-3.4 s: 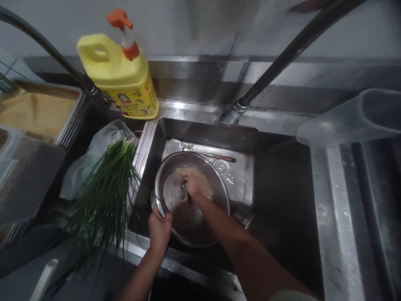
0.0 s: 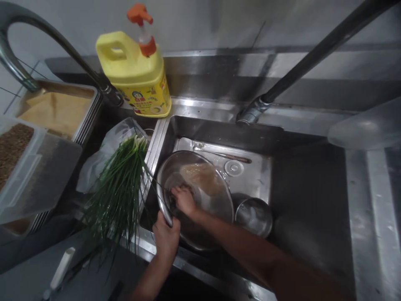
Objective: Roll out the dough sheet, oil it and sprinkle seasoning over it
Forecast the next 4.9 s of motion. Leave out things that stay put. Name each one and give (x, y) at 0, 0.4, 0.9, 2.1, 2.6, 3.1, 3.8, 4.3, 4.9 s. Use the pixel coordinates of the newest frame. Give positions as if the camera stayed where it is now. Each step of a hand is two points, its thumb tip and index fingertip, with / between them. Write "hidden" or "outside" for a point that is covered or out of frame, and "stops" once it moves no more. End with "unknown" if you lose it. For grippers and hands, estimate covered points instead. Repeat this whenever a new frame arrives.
large stainless steel basin: (195, 200) (197, 199) (202, 198) (200, 198) (203, 197) (209, 203) (213, 201) (214, 203) (202, 195)
steel wool scrubber: (173, 196) (188, 184) (198, 183) (182, 197) (201, 182) (196, 191) (204, 187) (201, 183) (193, 207)
left hand: (173, 216)/(172, 217) (175, 218)/(172, 219) (172, 196)/(169, 196) (174, 212)/(173, 211) (173, 177)/(168, 175) (183, 214)/(181, 217) (187, 202)/(182, 205) (186, 195)/(178, 192) (171, 203)/(170, 201)
right hand: (178, 189)/(176, 188) (188, 183)/(187, 182) (198, 180)/(196, 177) (188, 187)/(186, 187) (204, 177)/(203, 180) (197, 189)/(195, 188) (209, 181)/(205, 177) (204, 177)/(201, 174) (197, 208)/(195, 208)

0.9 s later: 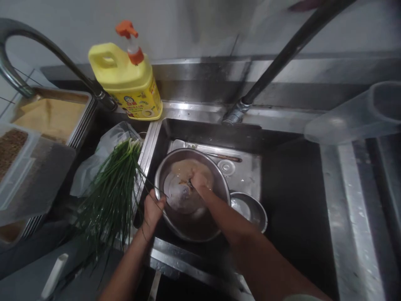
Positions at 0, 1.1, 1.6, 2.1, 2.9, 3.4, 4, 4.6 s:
large stainless steel basin: (192, 195) (190, 195) (193, 194) (198, 199) (202, 197) (203, 198) (193, 192) (196, 193)
steel wool scrubber: (190, 182) (175, 196) (194, 181) (189, 190) (197, 186) (193, 182) (186, 206) (202, 184)
left hand: (164, 194)/(161, 194) (166, 209)/(165, 209) (164, 176)/(161, 175) (174, 210)/(172, 213) (178, 198)/(173, 202) (176, 192)/(169, 190) (163, 201)/(162, 199) (167, 182)/(161, 184)
right hand: (191, 179)/(189, 177) (181, 186)/(180, 187) (196, 176)/(196, 179) (189, 188)/(187, 187) (201, 180)/(198, 177) (196, 176)/(194, 173) (190, 207)/(188, 206) (205, 180)/(201, 176)

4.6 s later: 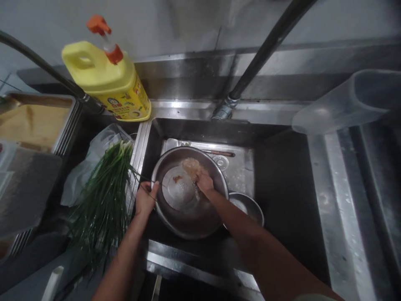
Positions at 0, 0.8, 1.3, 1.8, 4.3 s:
large stainless steel basin: (190, 192) (191, 196) (192, 198) (194, 200) (193, 196)
steel wool scrubber: (197, 181) (175, 188) (175, 195) (175, 197) (199, 188)
left hand: (159, 183)/(154, 186) (165, 210)/(164, 210) (166, 213)/(166, 210) (168, 213)/(167, 211) (166, 207)/(164, 205)
right hand: (199, 177)/(196, 174) (178, 186)/(177, 187) (178, 187)/(177, 188) (180, 186)/(178, 187) (201, 184)/(199, 182)

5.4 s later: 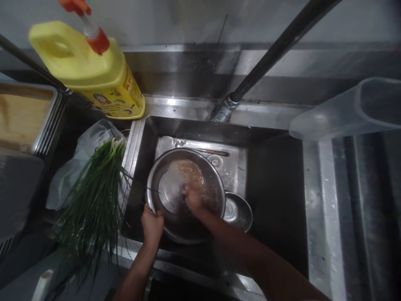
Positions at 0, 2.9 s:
steel wool scrubber: (184, 195) (262, 183)
left hand: (158, 211)/(156, 208) (171, 239)/(174, 239)
right hand: (186, 193)/(182, 193) (272, 175)/(263, 174)

